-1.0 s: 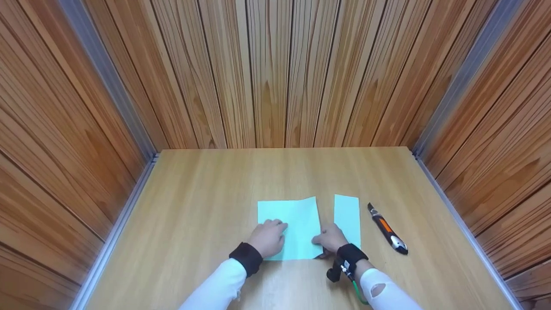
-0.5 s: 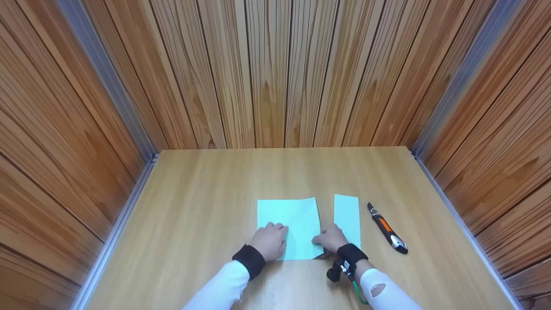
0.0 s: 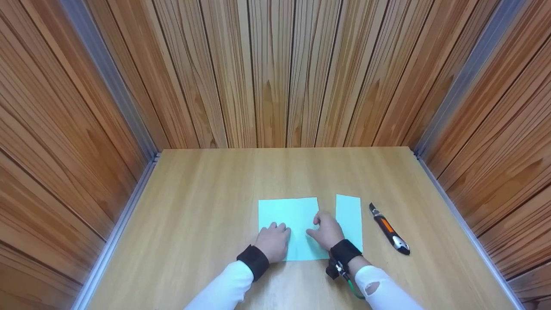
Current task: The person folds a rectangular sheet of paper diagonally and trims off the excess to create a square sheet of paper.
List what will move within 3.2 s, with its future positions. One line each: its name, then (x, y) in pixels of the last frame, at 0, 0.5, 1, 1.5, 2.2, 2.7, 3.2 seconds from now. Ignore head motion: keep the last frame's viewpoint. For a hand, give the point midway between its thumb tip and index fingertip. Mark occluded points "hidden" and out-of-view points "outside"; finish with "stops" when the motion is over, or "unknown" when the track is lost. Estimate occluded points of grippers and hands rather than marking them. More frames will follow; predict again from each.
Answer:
left hand: (292, 236) (292, 237) (288, 241) (277, 252) (265, 274) (284, 236) (282, 234)
right hand: (315, 229) (294, 232) (299, 229) (307, 218) (314, 210) (344, 210) (339, 215)

